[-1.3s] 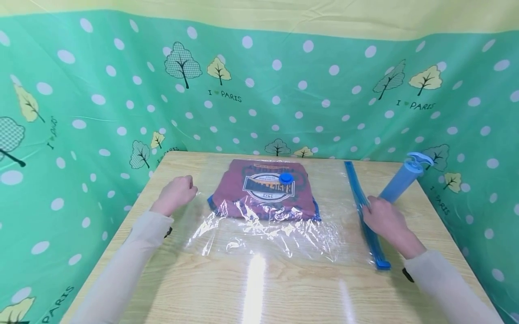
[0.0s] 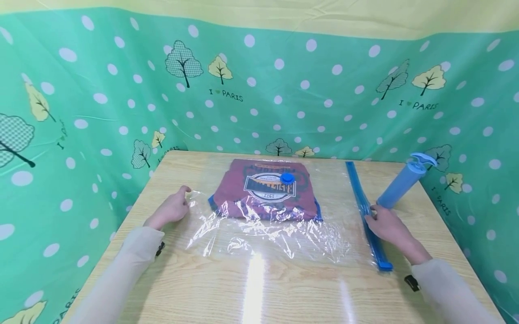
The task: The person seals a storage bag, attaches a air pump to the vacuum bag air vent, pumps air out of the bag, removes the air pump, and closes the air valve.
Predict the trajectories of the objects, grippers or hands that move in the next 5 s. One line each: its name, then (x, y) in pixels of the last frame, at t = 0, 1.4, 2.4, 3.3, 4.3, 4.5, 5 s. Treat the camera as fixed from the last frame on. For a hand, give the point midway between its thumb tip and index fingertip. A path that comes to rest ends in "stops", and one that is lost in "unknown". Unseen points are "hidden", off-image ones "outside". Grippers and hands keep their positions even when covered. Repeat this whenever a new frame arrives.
clear vacuum storage bag with maroon shirt inside: (274, 203) (265, 201) (257, 203) (244, 201) (234, 200) stops
small blue zipper slider clip: (385, 266) (370, 263) (359, 264) (341, 260) (327, 258) (325, 258) (321, 257)
left hand: (184, 197) (173, 198) (165, 203) (150, 204) (139, 203) stops
right hand: (370, 213) (358, 213) (348, 218) (331, 215) (319, 213) stops

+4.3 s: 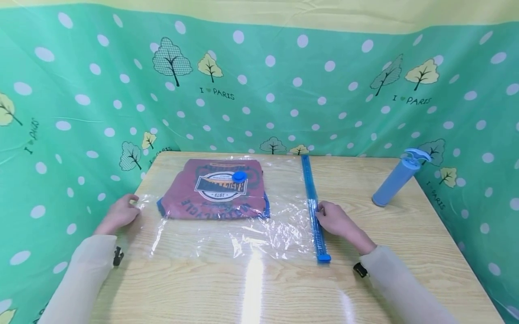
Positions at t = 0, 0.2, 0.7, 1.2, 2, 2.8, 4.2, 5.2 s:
small blue zipper slider clip: (324, 258) (321, 258) (318, 257) (318, 259) (317, 258) (318, 254) (301, 223) (293, 216)
right hand: (315, 212) (313, 212) (311, 212) (313, 222) (315, 229) (312, 225) (300, 200) (294, 196)

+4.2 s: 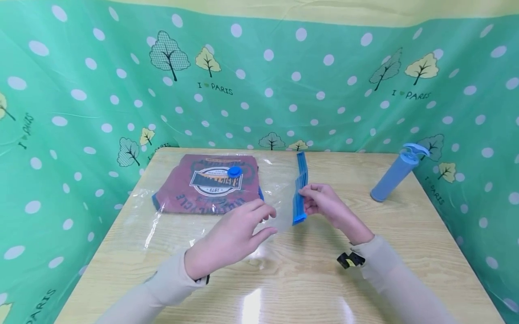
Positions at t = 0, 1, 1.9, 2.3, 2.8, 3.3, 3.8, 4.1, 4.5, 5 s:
small blue zipper slider clip: (299, 219) (291, 212) (287, 204) (287, 205) (285, 204) (285, 202) stops
left hand: (273, 227) (287, 218) (280, 210) (279, 210) (277, 207) stops
right hand: (298, 196) (293, 192) (285, 204) (280, 211) (278, 209) (279, 206) (278, 207) (279, 205) stops

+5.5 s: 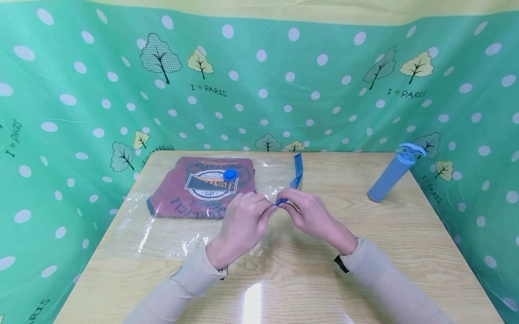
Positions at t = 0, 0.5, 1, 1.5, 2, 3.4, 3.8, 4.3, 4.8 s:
small blue zipper slider clip: (282, 201) (287, 196) (286, 196) (286, 196) (291, 191) (293, 182) (293, 180) (293, 181) (296, 178)
right hand: (276, 205) (282, 200) (281, 200) (281, 200) (286, 194) (288, 186) (287, 184) stops

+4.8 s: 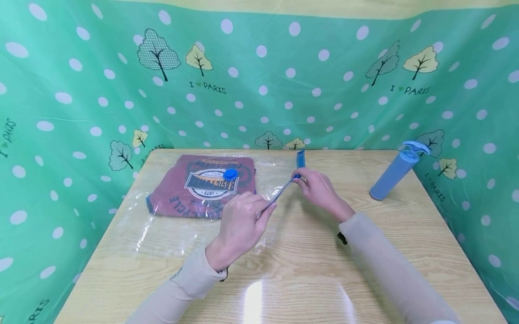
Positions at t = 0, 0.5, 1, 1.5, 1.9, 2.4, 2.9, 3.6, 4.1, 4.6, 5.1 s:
small blue zipper slider clip: (297, 176) (296, 174) (297, 175) (296, 173) (300, 170) (301, 168) (302, 166) (302, 162) (304, 162) stops
left hand: (271, 209) (264, 202) (266, 202) (270, 209) (271, 210) (268, 209) (268, 213) (264, 211) (263, 213) (262, 212) (262, 206)
right hand: (290, 180) (290, 177) (291, 178) (291, 176) (295, 173) (295, 171) (296, 169) (297, 166) (300, 166) stops

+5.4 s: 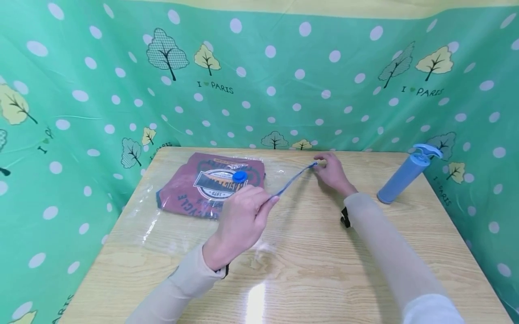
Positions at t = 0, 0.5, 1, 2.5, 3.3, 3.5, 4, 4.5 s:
left hand: (274, 203) (286, 207) (295, 212) (318, 231) (320, 247) (322, 251) (322, 259) (309, 253)
right hand: (313, 163) (314, 174) (313, 181) (315, 193) (316, 198) stops

